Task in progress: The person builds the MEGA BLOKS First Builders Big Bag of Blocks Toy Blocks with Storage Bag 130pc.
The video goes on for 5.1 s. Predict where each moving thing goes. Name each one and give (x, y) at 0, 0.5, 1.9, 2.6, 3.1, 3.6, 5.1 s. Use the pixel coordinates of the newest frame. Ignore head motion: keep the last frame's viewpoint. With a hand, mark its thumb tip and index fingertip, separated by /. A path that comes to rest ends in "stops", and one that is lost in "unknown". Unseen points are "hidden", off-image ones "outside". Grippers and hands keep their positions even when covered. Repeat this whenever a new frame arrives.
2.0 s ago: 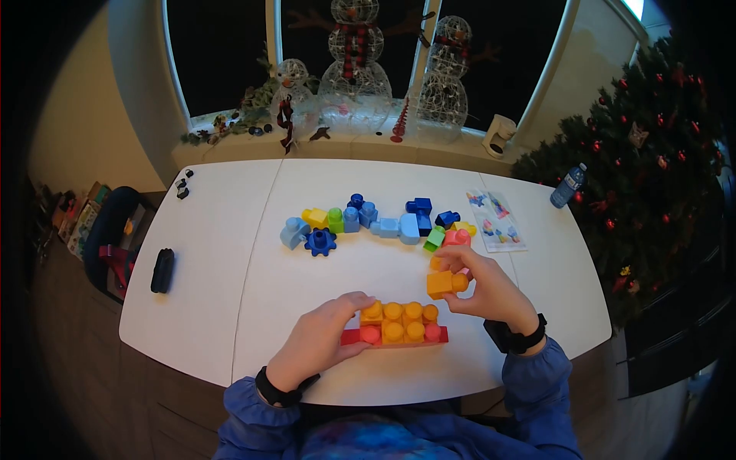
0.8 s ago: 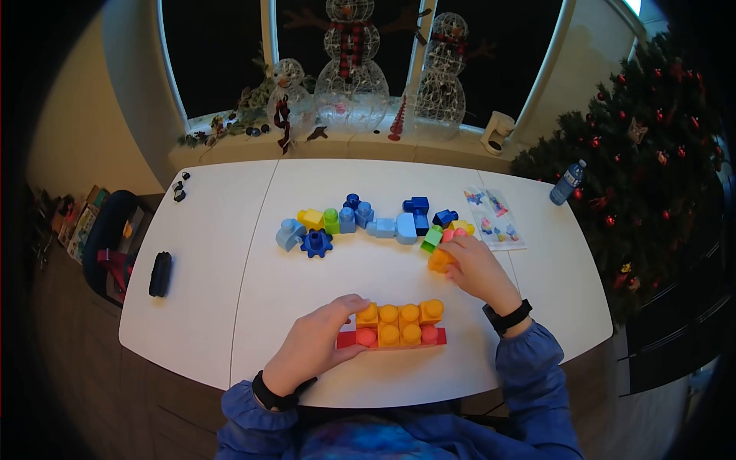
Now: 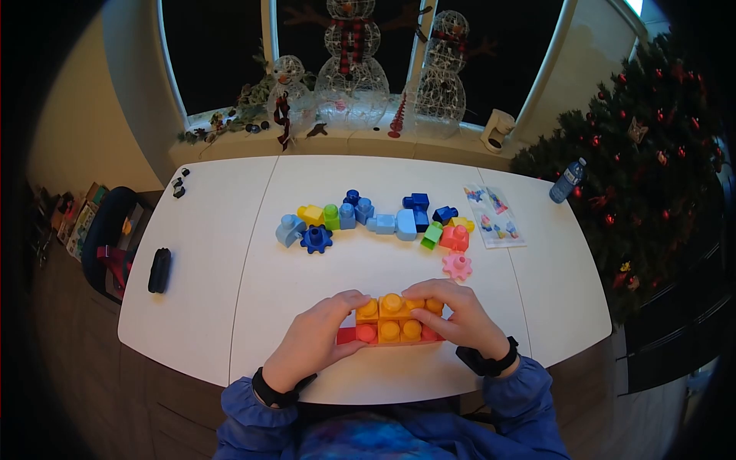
light blue block with axle peg: (290, 230) (290, 230) (350, 303) (377, 325) (379, 327) (378, 326) (373, 323)
coral pink block with axle peg: (454, 238) (454, 238) (454, 238) (454, 238) (455, 239) (460, 230) (415, 320)
left hand: (364, 342)/(365, 301) (364, 341)/(364, 301) (330, 320)/(327, 286) (353, 339)/(375, 318) (360, 343)/(380, 324) (358, 341)/(377, 324) (347, 316)/(355, 291)
right hand: (412, 318)/(408, 297) (412, 319)/(403, 300) (431, 311)/(420, 294) (430, 312)/(418, 294) (462, 240)/(462, 222) (468, 235)/(471, 221) (424, 332)/(422, 313)

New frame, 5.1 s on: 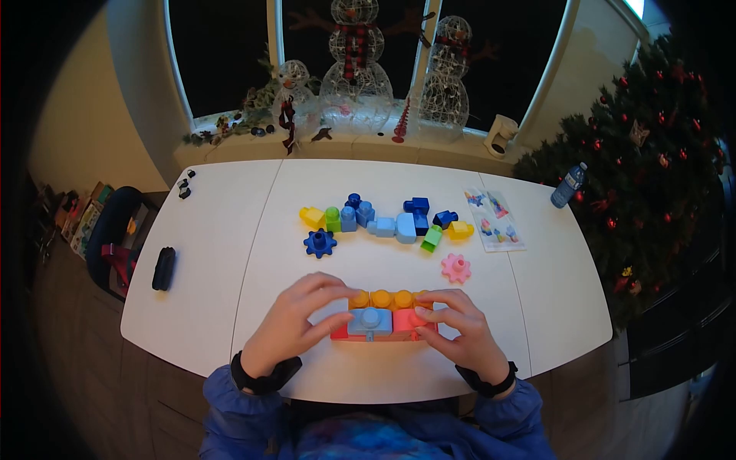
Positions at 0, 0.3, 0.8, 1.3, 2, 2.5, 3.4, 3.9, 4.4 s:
yellow single-stud block: (313, 217) (313, 217) (312, 217) (349, 287) (355, 299) (356, 289) stops
dark blue single-stud block: (422, 223) (422, 223) (422, 223) (422, 223) (422, 223) (422, 223) (420, 221) (421, 216) (381, 284)
left hand: (344, 315)/(353, 290) (316, 212)/(292, 199) (318, 227)/(301, 214) (347, 306)/(354, 264) (354, 336)/(363, 287) (354, 328)/(363, 275) (362, 332)/(348, 274) stops
right hand: (420, 332)/(418, 313) (419, 332)/(417, 314) (420, 332)/(417, 314) (419, 332)/(417, 314) (419, 333)/(417, 316) (416, 324)/(415, 307) (415, 220)/(423, 214) (417, 222)/(425, 201) (391, 292)/(391, 277)

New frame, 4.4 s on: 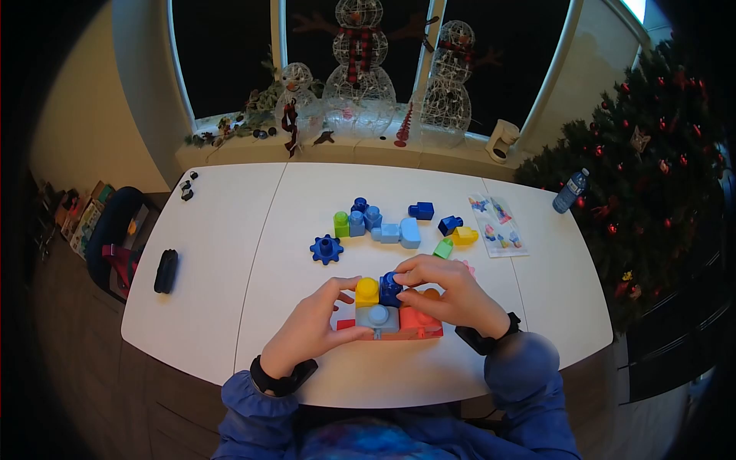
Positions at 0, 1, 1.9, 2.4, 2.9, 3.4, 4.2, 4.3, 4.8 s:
yellow single-stud block: (465, 236) (465, 236) (465, 236) (465, 236) (472, 237) (447, 281) (440, 295) stops
dark blue single-stud block: (450, 225) (449, 227) (414, 292) stops
left hand: (371, 335)/(358, 280) (370, 336)/(356, 282) (371, 336)/(358, 281) (369, 335)/(357, 280) (370, 336)/(356, 281) (369, 335)/(357, 284) (361, 322)/(357, 280) (351, 280)/(346, 247) (339, 232)/(340, 214)
right hand: (401, 298)/(400, 284) (455, 234)/(449, 216) (421, 301)/(413, 279) (471, 242)/(463, 225) (476, 245)/(472, 229) (448, 295)/(451, 264) (443, 304)/(441, 282) stops

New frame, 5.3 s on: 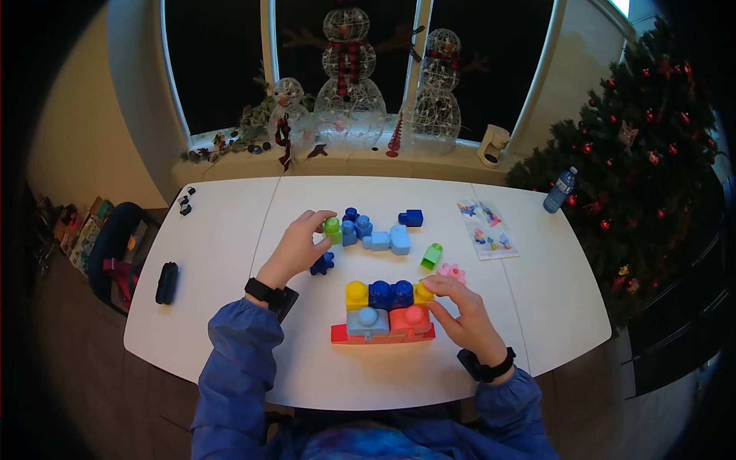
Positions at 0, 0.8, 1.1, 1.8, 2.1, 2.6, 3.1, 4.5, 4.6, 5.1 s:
dark blue single-stud block: (411, 217) (411, 217) (411, 217) (408, 219) (409, 220) (396, 252) (380, 285) stops
dark blue single-stud block: (350, 215) (350, 215) (350, 215) (350, 215) (350, 215) (350, 215) (350, 215) (412, 249) (411, 265) (405, 284)
green single-stud block: (331, 230) (356, 286) stops
left hand: (330, 243)/(334, 219) (349, 301)/(360, 263) (350, 300)/(359, 259) (367, 327)/(348, 271) (368, 327)/(351, 276) (371, 336)/(351, 274) stops

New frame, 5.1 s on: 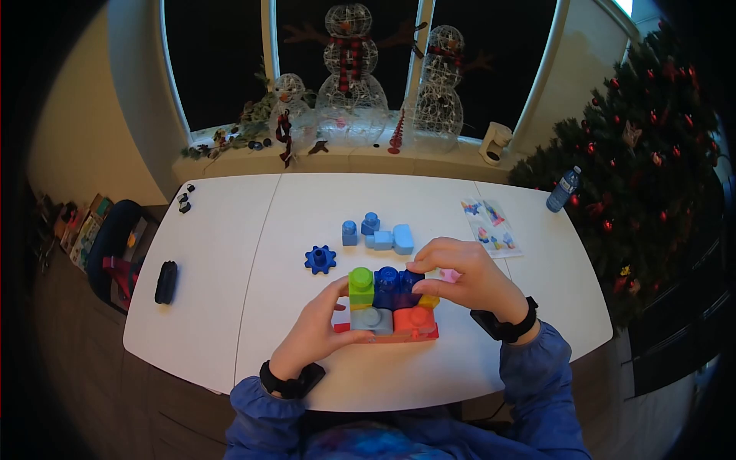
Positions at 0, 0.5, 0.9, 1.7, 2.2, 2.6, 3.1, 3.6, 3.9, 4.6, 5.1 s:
green single-stud block: (435, 257) (436, 256) (434, 240) (433, 286) stops
medium blue single-stud block: (350, 233) (350, 233) (350, 233) (350, 233) (350, 233) (350, 233) (350, 233) (361, 214) (390, 264) (388, 275) (388, 275)
left hand: (374, 335)/(356, 277) (372, 335)/(355, 277) (372, 335)/(354, 277) (373, 335)/(356, 277) (374, 336)/(356, 278) (373, 339)/(360, 280) (350, 241)/(344, 215) (357, 228)/(357, 196) (379, 281)/(392, 235) (382, 326)/(365, 261) (380, 326)/(365, 275)
right hand: (415, 285)/(415, 268) (426, 250)/(443, 245) (436, 242)/(439, 224) (442, 296)/(436, 269) (440, 295)/(437, 266) (439, 295)/(438, 266) (439, 297)/(438, 266) (439, 296)/(438, 267) (439, 297)/(438, 266) (447, 284)/(436, 267) (378, 227)/(371, 214)

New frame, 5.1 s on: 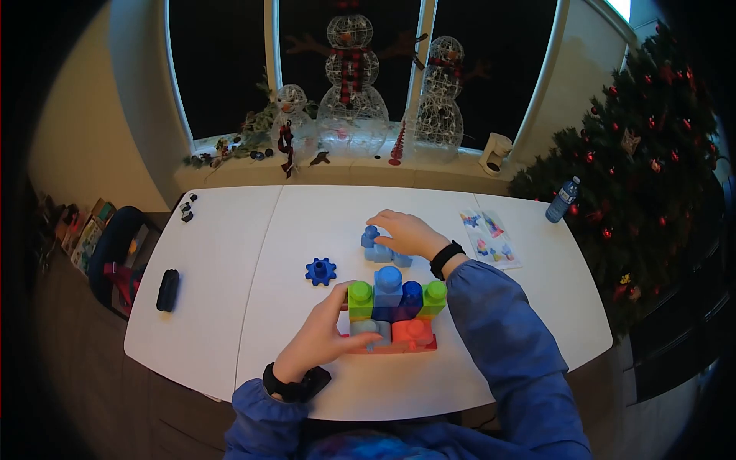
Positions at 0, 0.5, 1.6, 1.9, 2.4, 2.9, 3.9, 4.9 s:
medium blue single-stud block: (370, 236) (383, 223) (411, 295) stops
light blue curved wide block: (403, 259) (403, 259) (403, 259) (403, 254) (407, 244) (426, 243) (403, 275) (403, 275)
light blue single-stud block: (381, 254) (381, 254) (381, 254) (381, 254) (381, 254) (381, 254) hidden (422, 214)
right hand: (377, 240)/(371, 227) (388, 221)/(386, 210) (427, 263)/(417, 247) (404, 268)/(386, 244) (406, 260)/(403, 230) (432, 255)/(414, 216) (416, 265)/(398, 234) (420, 219)/(423, 191)

